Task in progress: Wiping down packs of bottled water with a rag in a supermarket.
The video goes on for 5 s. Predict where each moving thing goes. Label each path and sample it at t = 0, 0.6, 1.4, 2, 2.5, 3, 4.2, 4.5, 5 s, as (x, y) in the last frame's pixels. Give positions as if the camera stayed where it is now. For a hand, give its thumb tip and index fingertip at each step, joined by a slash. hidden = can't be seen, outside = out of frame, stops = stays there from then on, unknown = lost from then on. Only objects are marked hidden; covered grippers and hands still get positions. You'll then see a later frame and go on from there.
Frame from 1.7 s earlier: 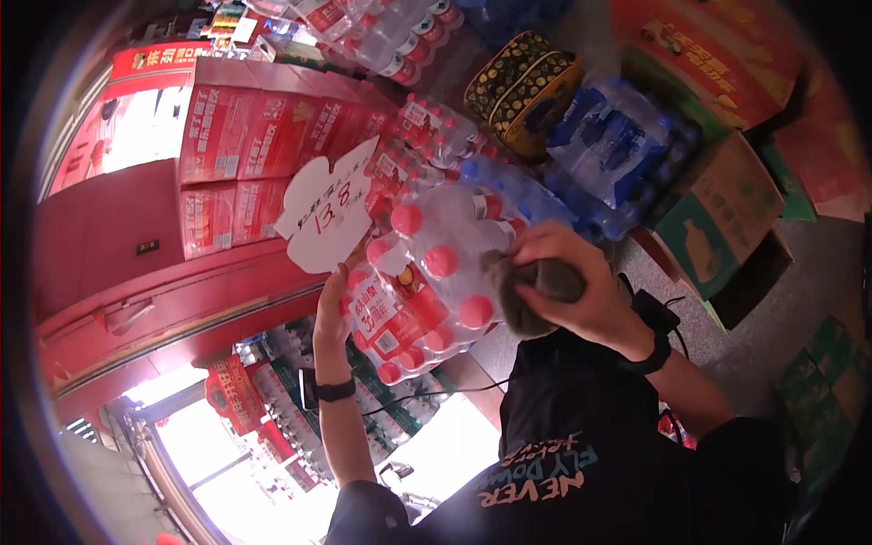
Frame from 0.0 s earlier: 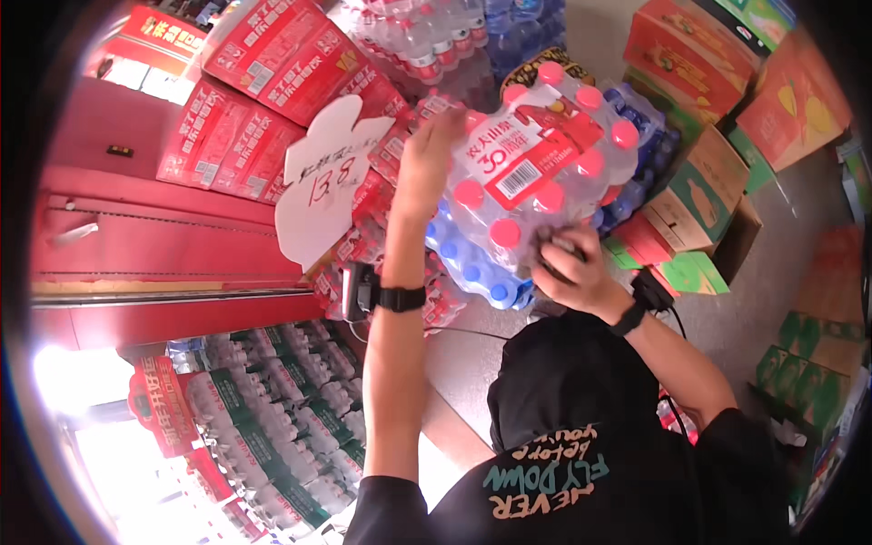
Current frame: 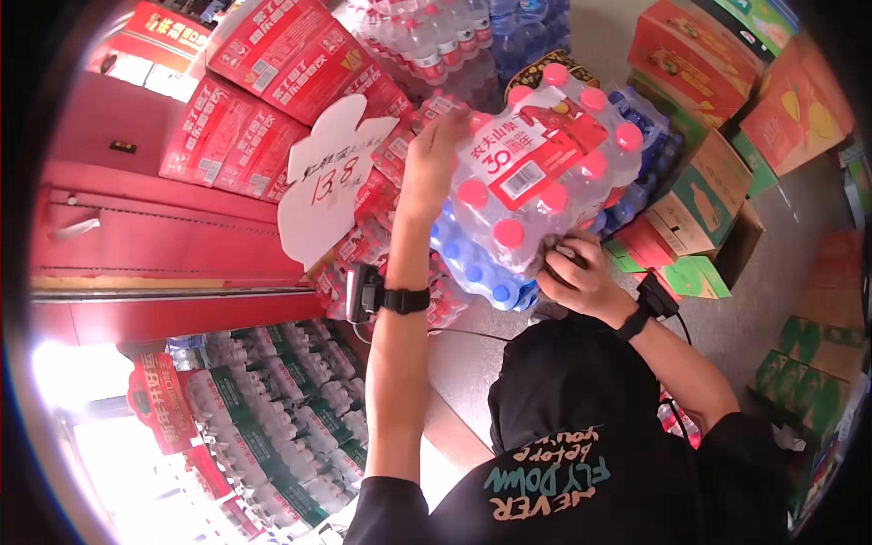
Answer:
shrink-wrapped pack of red-capped water bottles: (542, 163) (544, 161) (552, 156) (529, 208) (529, 207) (534, 201) (527, 140) (521, 156) (539, 213)
gray-brown rag: (559, 253) (525, 215) (644, 101) (607, 111) (585, 148) (601, 94) (484, 218) (630, 133) (554, 62)
left hand: (448, 117)/(466, 111) (451, 125)/(468, 119) (444, 137)/(455, 123) (421, 178)/(434, 174) (424, 182)/(436, 174) (434, 184)/(447, 167) (455, 164)/(463, 145) (440, 181)/(442, 162) (464, 218)/(432, 222)
right hand: (548, 276)/(540, 273) (520, 242)/(507, 219) (633, 102)/(643, 84) (595, 115)/(598, 97) (578, 143)/(576, 134) (588, 100)/(592, 81) (484, 241)/(465, 209) (630, 126)/(637, 112) (555, 53)/(556, 47)

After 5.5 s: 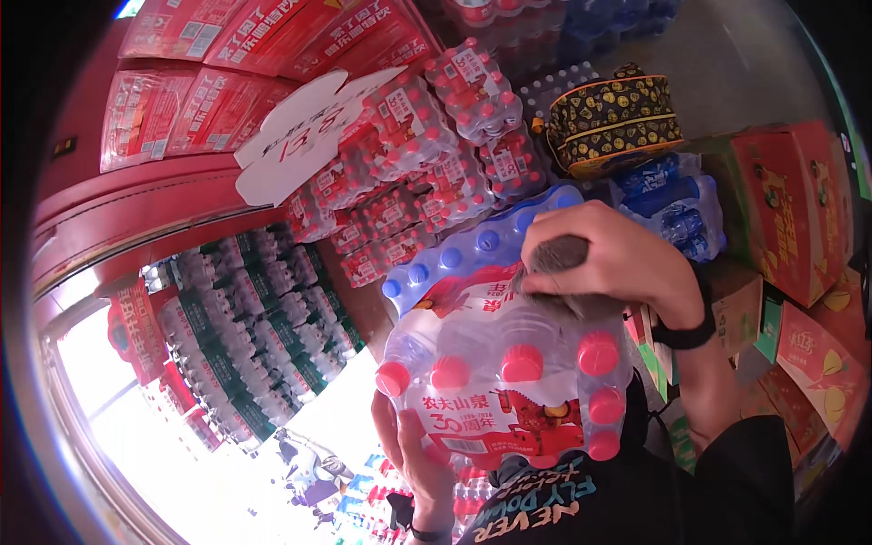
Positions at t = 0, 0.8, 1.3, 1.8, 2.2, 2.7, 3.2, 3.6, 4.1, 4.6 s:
shrink-wrapped pack of red-capped water bottles: (504, 371) (478, 417) (514, 358) (516, 355) (520, 351) (549, 359) (542, 373) (548, 357) (611, 359) (512, 397)
gray-brown rag: (559, 267) (590, 288) (396, 337) (470, 290) (502, 266) (539, 265) (606, 300) (619, 280) (573, 422) (587, 388)
left hand: (397, 416)/(385, 382) (609, 354)/(633, 169) (410, 390)/(419, 346) (485, 305)/(481, 294) (517, 266)/(517, 262) (566, 263)/(558, 257) (636, 284)/(625, 274) (639, 298)/(626, 273) (582, 413)/(584, 411) (588, 415)/(598, 417)
right hand: (533, 293)/(540, 269) (627, 323)/(628, 188) (564, 395)/(626, 344) (574, 384)/(613, 341) (597, 389)/(599, 342) (622, 395)/(600, 357) (562, 443)/(585, 434) (544, 446)/(561, 435) (597, 445)/(618, 441) (623, 411)/(627, 396)

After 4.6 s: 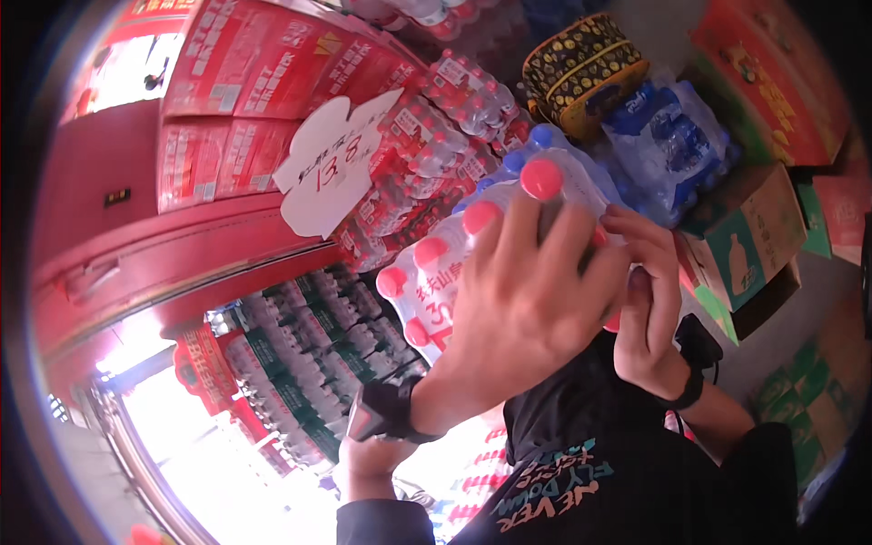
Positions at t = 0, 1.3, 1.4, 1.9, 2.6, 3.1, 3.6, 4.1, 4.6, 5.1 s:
shrink-wrapped pack of red-capped water bottles: (484, 259) (526, 281) (529, 269) (572, 254) (522, 261) (504, 272) (517, 273) (553, 258) (524, 274) (504, 264)
gray-brown rag: (561, 238) (598, 240) (654, 231) (629, 247) (627, 207) (616, 174) (586, 271) (407, 323) (492, 270) (577, 304)
left hand: (585, 280)/(584, 264) (613, 207)/(602, 209) (682, 208)/(668, 198) (372, 279)/(340, 246) (373, 328)/(389, 305) (389, 330)/(400, 304) (428, 321)/(439, 310) (446, 334)/(461, 311) (452, 327)/(459, 318) (432, 315)/(451, 302)
right hand: (629, 273)/(619, 246) (597, 319)/(622, 255) (607, 329)/(628, 229) (619, 298)/(625, 232) (607, 210)/(607, 184) (600, 207)/(602, 155) (579, 291)/(573, 254) (415, 340)/(395, 328) (491, 282)/(483, 259) (569, 314)/(572, 296)

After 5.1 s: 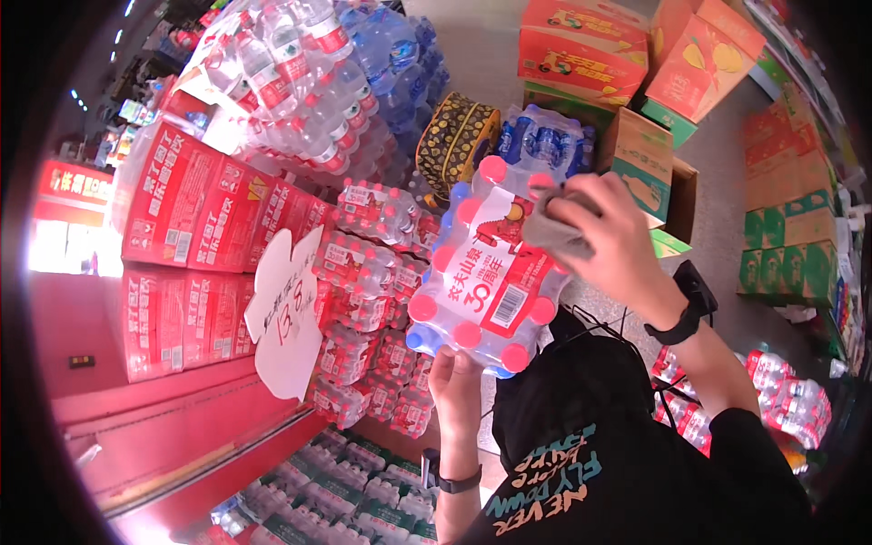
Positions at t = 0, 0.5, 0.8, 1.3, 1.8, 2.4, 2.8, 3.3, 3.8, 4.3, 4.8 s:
shrink-wrapped pack of red-capped water bottles: (490, 270) (492, 272) (502, 267) (500, 262) (508, 272) (503, 272) (506, 268) (507, 266) (497, 265) (497, 274) (501, 262)
gray-brown rag: (559, 225) (553, 306) (558, 304) (533, 336) (524, 350) (479, 422) (461, 342) (430, 328) (418, 260) (439, 229) (451, 203)
left hand: (455, 352)/(463, 338) (459, 352)/(446, 338) (430, 349)/(435, 325) (433, 348)/(440, 322) (436, 346)/(451, 323) (425, 453)/(445, 406) (464, 330)/(447, 335) (417, 328)/(412, 317) (414, 259)/(418, 252) (444, 222)/(447, 212) (446, 202)/(453, 189)
right hand: (559, 244)/(553, 213) (558, 320)/(556, 319) (561, 311)/(561, 314) (539, 352)/(534, 358) (533, 370)/(528, 373) (508, 466)/(467, 461) (543, 228)/(543, 183) (547, 220)/(544, 181) (550, 226)/(544, 186) (566, 244)/(547, 208) (577, 269)/(554, 223)

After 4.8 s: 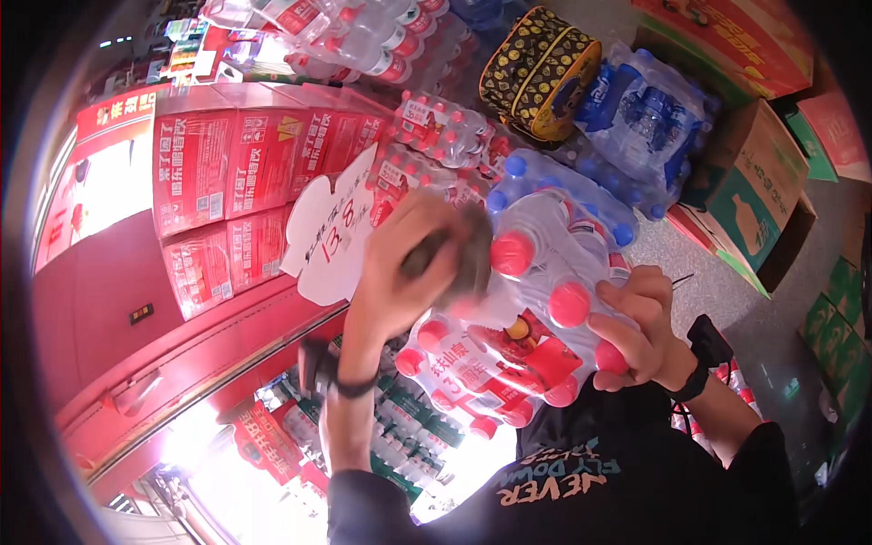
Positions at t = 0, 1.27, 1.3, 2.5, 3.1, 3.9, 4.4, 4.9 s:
shrink-wrapped pack of red-capped water bottles: (515, 316) (521, 310) (519, 311) (523, 303) (510, 294) (505, 292) (519, 293) (519, 293)
gray-brown rag: (456, 255) (466, 413) (467, 411) (515, 405) (541, 351) (502, 359) (747, 366) (795, 169)
left hand: (451, 249)/(462, 234) (486, 412)/(480, 405) (490, 410)/(484, 404) (506, 416)/(506, 404) (532, 376)/(535, 365) (497, 391)/(482, 375) (728, 403)/(734, 332) (670, 354)/(672, 320)
right hand: (582, 381)/(582, 320) (589, 379)/(596, 314) (587, 377)/(596, 312) (593, 363)/(613, 309) (590, 346)/(608, 295) (641, 343)/(627, 308) (740, 417)/(772, 363) (781, 198)/(808, 164)

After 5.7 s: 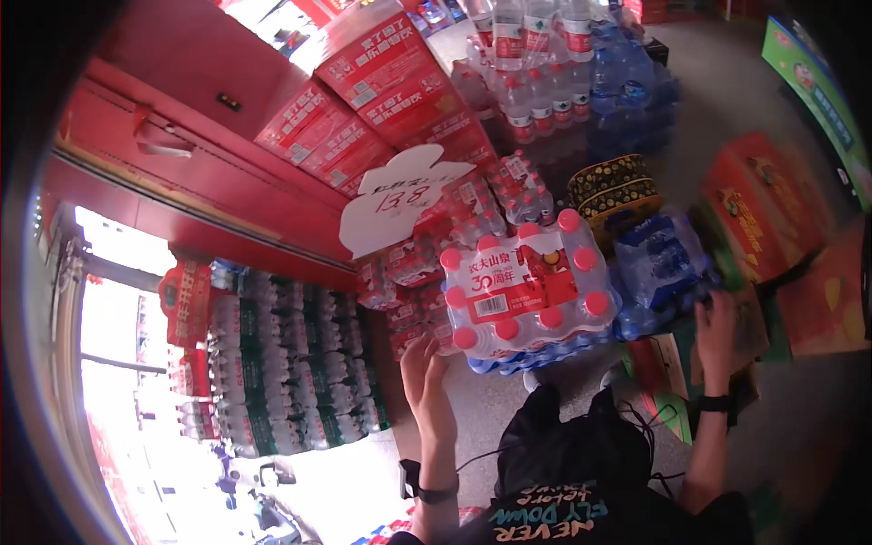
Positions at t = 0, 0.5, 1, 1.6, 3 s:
shrink-wrapped pack of red-capped water bottles: (529, 289) (528, 288) (516, 291) (610, 371) hidden
left hand: (429, 360)/(428, 341) (452, 309)/(467, 313) (467, 312)/(458, 312) (536, 342)/(556, 319) unknown
right hand: (696, 311)/(707, 293) (599, 261)/(606, 267) (563, 284)/(590, 258) (629, 457)/(671, 453) unknown

